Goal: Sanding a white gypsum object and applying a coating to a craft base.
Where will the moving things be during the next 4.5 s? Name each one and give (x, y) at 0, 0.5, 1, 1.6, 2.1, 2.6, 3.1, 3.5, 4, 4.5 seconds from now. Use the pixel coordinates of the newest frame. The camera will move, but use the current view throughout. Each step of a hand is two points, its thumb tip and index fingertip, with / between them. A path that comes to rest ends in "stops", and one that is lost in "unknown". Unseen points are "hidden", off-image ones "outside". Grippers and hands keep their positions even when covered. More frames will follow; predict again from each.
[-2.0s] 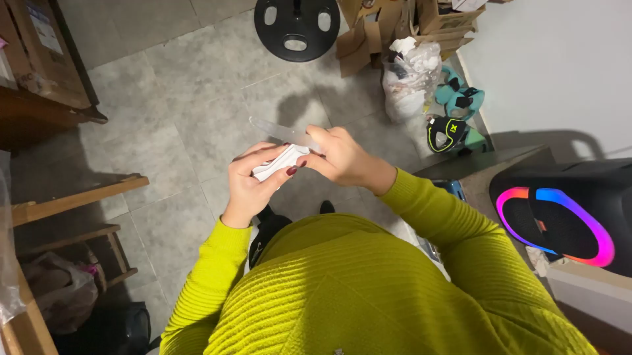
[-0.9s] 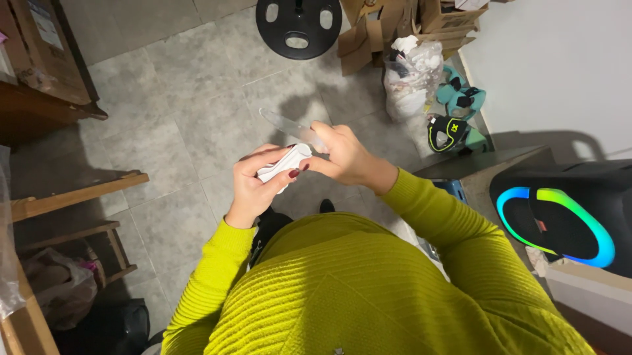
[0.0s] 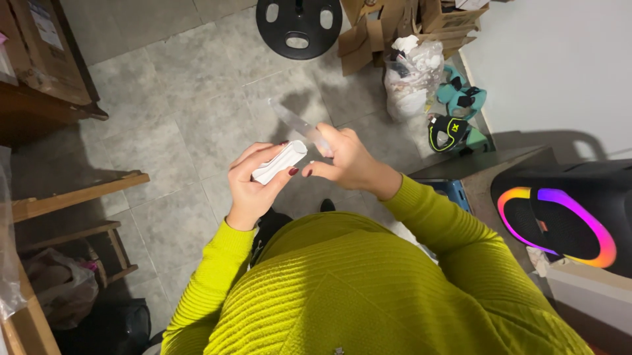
white ribbed gypsum vase: (279, 162) (278, 161) (285, 164) (273, 166) (270, 166) (269, 165) (263, 158) (262, 163) stops
metal table knife: (305, 130) (337, 106) (293, 130) (282, 136) (283, 129) (283, 131) (293, 118) (293, 117) (296, 132) (299, 131)
left hand: (293, 168)/(283, 147) (269, 153)/(289, 138) (292, 169)/(294, 151) (288, 172)/(280, 149) (286, 169)/(274, 148) (284, 167)/(271, 143) (273, 160)/(267, 143) (275, 165)/(264, 147) (277, 163)/(267, 146) (278, 165)/(270, 149)
right hand: (302, 174)/(318, 146) (333, 139)/(346, 126) (299, 162)/(309, 154) (290, 164)/(299, 156) (286, 161)/(300, 151) (286, 161)/(300, 151) (326, 149)/(313, 131) (332, 145)/(317, 125) (334, 154)/(316, 135) (339, 155)/(320, 133)

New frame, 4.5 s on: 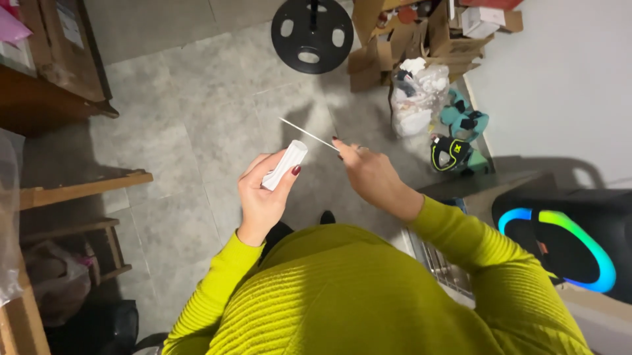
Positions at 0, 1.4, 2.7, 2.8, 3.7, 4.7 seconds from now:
white ribbed gypsum vase: (284, 165) (291, 173) (295, 178) (294, 181) stops
metal table knife: (316, 138) (303, 146) (313, 142) (309, 162) stops
left hand: (296, 168)/(289, 152) (294, 171)/(298, 160) (296, 176)/(304, 172) (295, 176)/(304, 173) (292, 176)/(304, 174) (296, 181)/(303, 175)
right hand: (352, 163)/(336, 141) (346, 173)/(331, 147) (350, 164)/(330, 141) (344, 176)/(328, 152) (344, 174)/(330, 157) (340, 179)/(330, 161)

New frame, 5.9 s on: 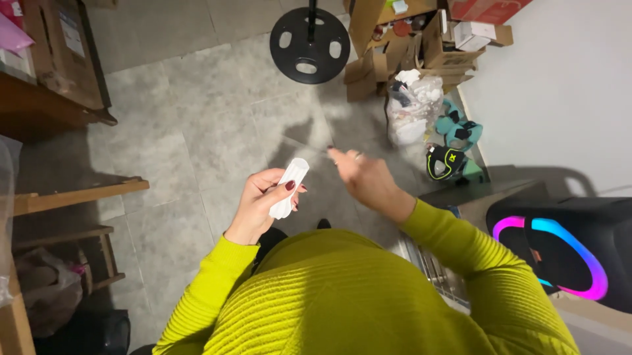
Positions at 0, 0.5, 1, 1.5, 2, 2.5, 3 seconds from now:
white ribbed gypsum vase: (287, 187) (288, 187) (290, 184) (289, 182) (288, 185) (286, 174) (269, 175)
metal table knife: (314, 149) (316, 147) (317, 160) (340, 127) (318, 151) (382, 142) hidden
left hand: (290, 185)/(297, 179) (292, 184)/(298, 181) (293, 180)/(299, 181) (287, 174)/(306, 168) (296, 185)/(306, 179) (290, 168)/(302, 165) (274, 185)/(271, 188)
right hand: (345, 167)/(331, 150) (345, 167)/(336, 148) (346, 172)/(334, 155) (360, 149)/(354, 133) (348, 171)/(335, 152) (367, 148)/(363, 132) (364, 160)/(367, 159)

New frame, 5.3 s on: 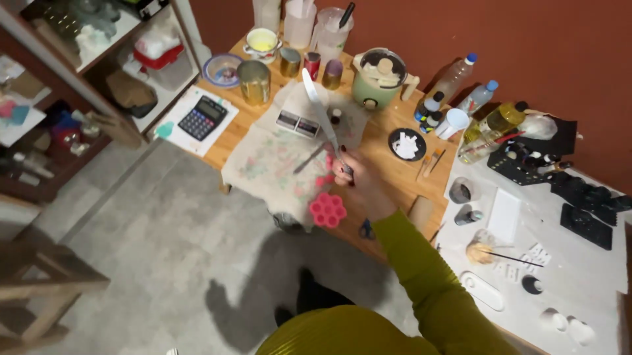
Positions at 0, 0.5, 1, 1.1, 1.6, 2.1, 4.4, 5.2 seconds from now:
white ribbed gypsum vase: hidden hidden (161, 144) (176, 134) (236, 169) (332, 272) (393, 237) outside
torn black sandpaper sheet: (555, 132) (555, 132) (555, 132) hidden hidden hidden outside outside
right hand: (343, 153)/(331, 151) (351, 8)/(356, 11) (348, 45)/(351, 47) (316, 134)/(316, 130) outside/(207, 342) outside outside outside

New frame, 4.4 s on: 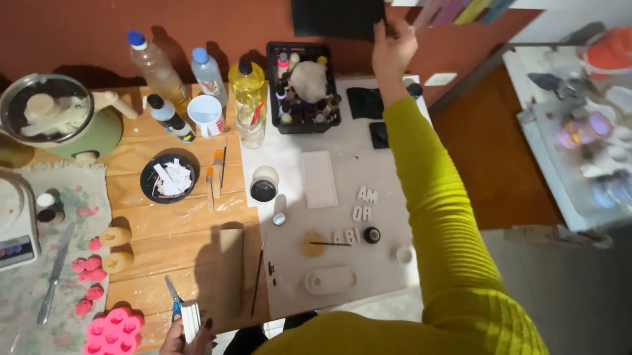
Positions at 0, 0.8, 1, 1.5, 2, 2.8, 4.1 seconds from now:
white ribbed gypsum vase: (191, 322) outside outside outside outside outside outside
torn black sandpaper sheet: (338, 17) outside outside outside outside outside outside
left hand: (208, 323)/(200, 315) outside outside outside outside outside outside
right hand: (381, 22)/(387, 20) outside outside outside outside outside outside

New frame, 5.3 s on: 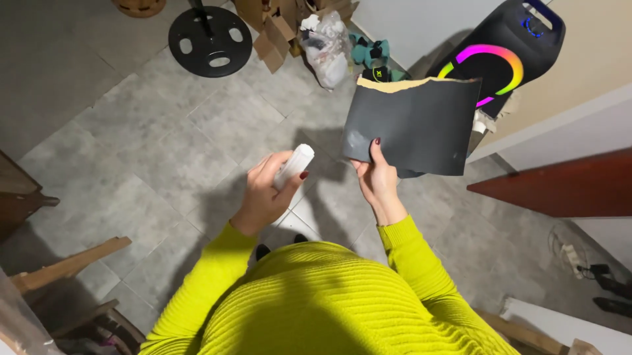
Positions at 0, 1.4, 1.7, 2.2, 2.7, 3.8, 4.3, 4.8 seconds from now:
white ribbed gypsum vase: (293, 167) (305, 163) (313, 170) (309, 166) (313, 168) (313, 167) (366, 166) (320, 166)
torn black sandpaper sheet: (413, 126) (362, 134) (367, 132) (384, 146) (394, 139) (309, 89) (295, 98) (328, 126)
left hand: (301, 172)/(296, 157) (316, 167)/(307, 161) (318, 168)/(312, 165) (315, 167)/(307, 164) (318, 169)/(307, 167) (312, 163)/(319, 157) (275, 146)/(257, 118) (285, 149)/(295, 162)
right hand: (378, 140)/(367, 132) (342, 164)/(340, 163) (351, 168)/(346, 157) (351, 163)/(342, 163) (352, 159)/(337, 152) (309, 201)/(324, 179) (365, 190)/(360, 163) (329, 180)/(322, 162)

